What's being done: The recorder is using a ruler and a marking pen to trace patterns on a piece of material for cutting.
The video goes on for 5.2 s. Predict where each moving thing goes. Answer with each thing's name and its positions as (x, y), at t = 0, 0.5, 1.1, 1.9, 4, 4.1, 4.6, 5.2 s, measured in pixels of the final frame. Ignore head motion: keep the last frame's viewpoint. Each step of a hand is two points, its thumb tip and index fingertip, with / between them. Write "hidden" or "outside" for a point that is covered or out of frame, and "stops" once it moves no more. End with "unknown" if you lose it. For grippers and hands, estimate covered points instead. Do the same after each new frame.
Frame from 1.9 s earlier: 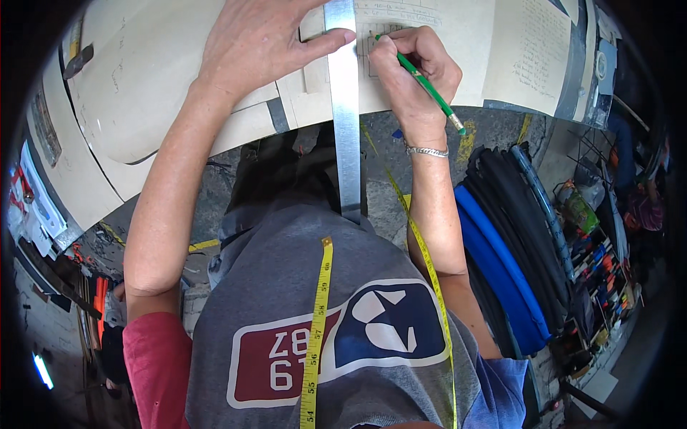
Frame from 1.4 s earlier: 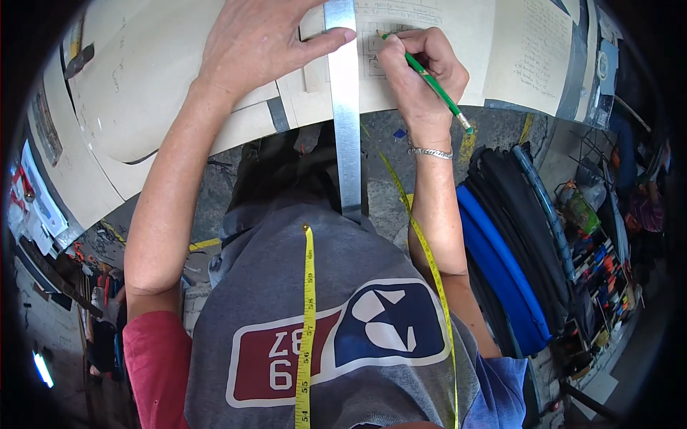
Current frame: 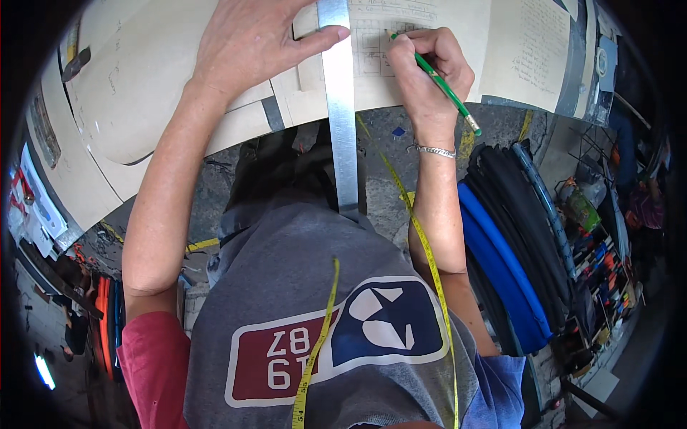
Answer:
green pencil: (435, 82) (448, 78) (443, 79) (440, 78) (424, 76) stops
right hand: (403, 41)/(412, 50) (414, 35)/(424, 41) (410, 41)/(419, 52) (402, 42)/(409, 50) (384, 35)/(394, 45) (386, 36)/(394, 47) stops

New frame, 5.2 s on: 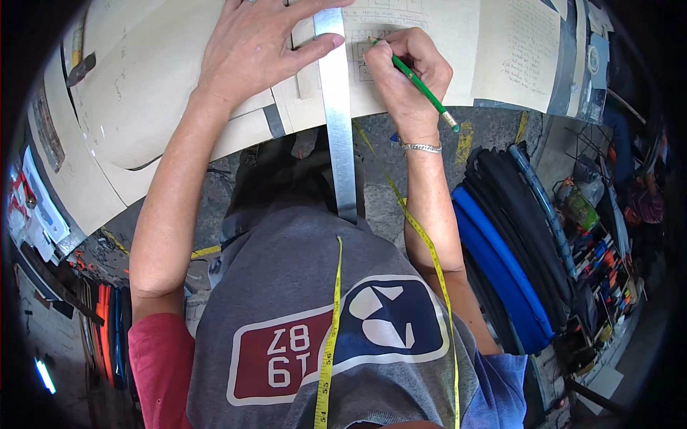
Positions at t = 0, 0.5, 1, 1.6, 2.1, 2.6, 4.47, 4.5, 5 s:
green pencil: (414, 84) (416, 82) (455, 81) (420, 200) (440, 185) (418, 171) (430, 172) (432, 175) (427, 74)
right hand: (384, 46)/(392, 55) (385, 43)/(394, 54) (423, 41)/(429, 56) (401, 179)/(401, 178) (420, 177)/(421, 176) (395, 172)/(396, 170) (432, 157)/(422, 143) (437, 153)/(429, 139) (401, 45)/(410, 47)

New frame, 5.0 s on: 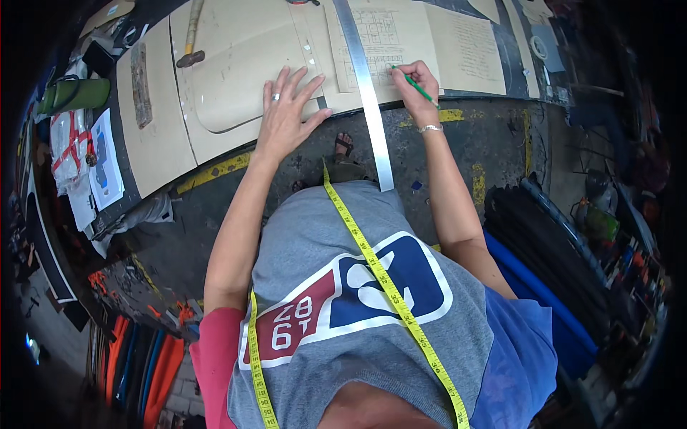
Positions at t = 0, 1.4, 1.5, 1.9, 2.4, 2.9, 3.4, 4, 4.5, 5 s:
green pencil: (415, 87) (399, 147) (412, 141) (416, 134) (410, 117) (369, 84) (386, 81) (430, 130) (419, 128) (418, 128)
long metal ruler: (359, 59) (359, 44) (370, 42) (388, 34) (391, 43) (379, 26) stops
left hand: (333, 111)/(326, 76) (337, 112)/(325, 83) (336, 112)/(324, 82) (341, 87)/(324, 65) (341, 82)/(336, 52) (349, 83)/(342, 51) stops
right hand: (396, 70)/(401, 72) (384, 139)/(391, 121) (399, 132)/(406, 118) (408, 125)/(411, 112) (396, 93)/(392, 82) (358, 72)/(364, 76) (374, 67)/(378, 73) (417, 113)/(435, 108) (409, 116)/(428, 105) (409, 117)/(426, 107)

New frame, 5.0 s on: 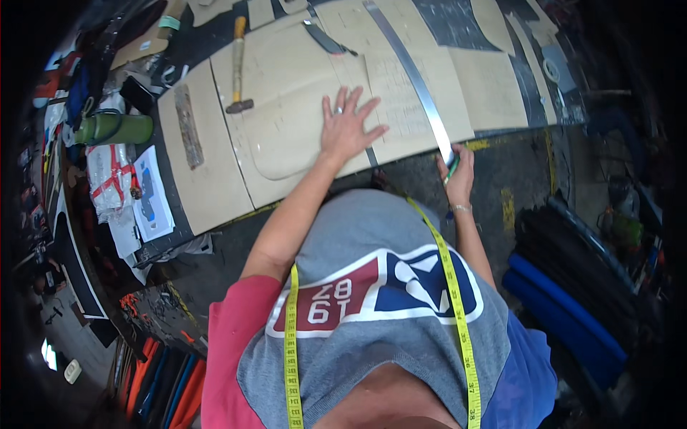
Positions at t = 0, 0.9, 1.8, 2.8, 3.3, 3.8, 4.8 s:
green pencil: (452, 168) (449, 170) (451, 168) (457, 175) (439, 162) (495, 132) (558, 99)
long metal ruler: (413, 73) (413, 73) (413, 73) (415, 82) (403, 72) (378, 76) (378, 76)
brown paper with handwritten notes and diagrams: (442, 90) (442, 90) (442, 90) (446, 88) (422, 84) (356, 79) (385, 62)
right hand: (443, 158)/(458, 148) (444, 159)/(456, 148) (437, 162)/(455, 154) (443, 163)/(446, 162) (421, 156)/(432, 141) (406, 145)/(407, 134) (507, 55)/(517, 48)

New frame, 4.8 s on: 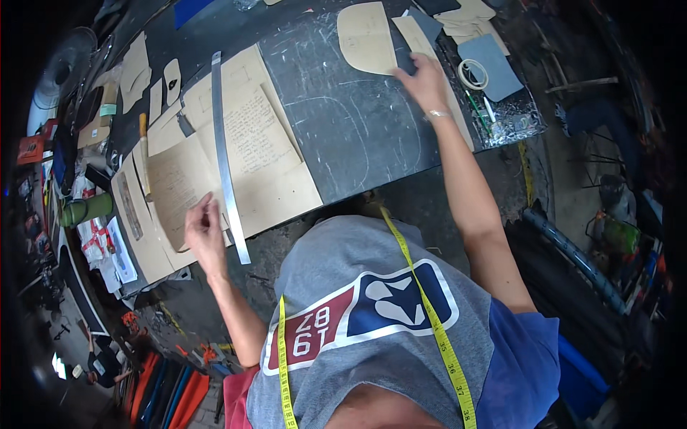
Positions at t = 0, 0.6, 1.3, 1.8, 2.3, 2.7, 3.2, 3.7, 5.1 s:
brown paper with handwritten notes and diagrams: (218, 156) (215, 169) stops
D-shaped cardboard template: (366, 39) (362, 34) (314, 116) (334, 136) (337, 144) (337, 143) (341, 143) stops
white marking pen: (489, 108) (489, 108) (489, 108) (489, 108) (489, 108) (489, 108) (489, 108) (493, 104) (311, 93)
left hand: (214, 202)/(210, 194) (292, 203)/(291, 190) (308, 124)/(311, 102) (318, 142)/(322, 118) (325, 146)/(319, 120) (327, 147)/(320, 120) (326, 146)/(322, 117) (325, 145)/(322, 114) (330, 144)/(320, 108)
right hand: (396, 71)/(415, 56) (386, 51)/(392, 47) (434, 97)/(432, 86) (373, 167)/(378, 139) (370, 179)/(375, 149) (370, 181)/(376, 151) (370, 181)/(377, 155) (497, 108)/(507, 102) (317, 91)/(318, 87)

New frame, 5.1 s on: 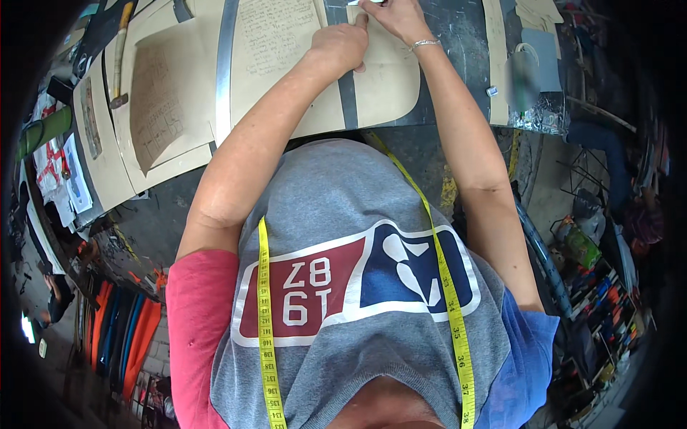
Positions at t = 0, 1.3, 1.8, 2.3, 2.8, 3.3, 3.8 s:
D-shaped cardboard template: (386, 71) (386, 71) (386, 71) (387, 67) outside outside outside
white marking pen: (362, 3) (430, 43) (441, 85) (453, 107) (438, 29) outside outside
left hand: (362, 63)/(362, 21) (360, 67)/(357, 14) (368, 58)/(383, 24) (383, 53)/(413, 20) outside outside outside
right hand: (367, 4)/outside (428, 40)/(434, 34) (441, 82)/(443, 78) (439, 112)/(429, 104) (414, 34)/(415, 28) outside outside

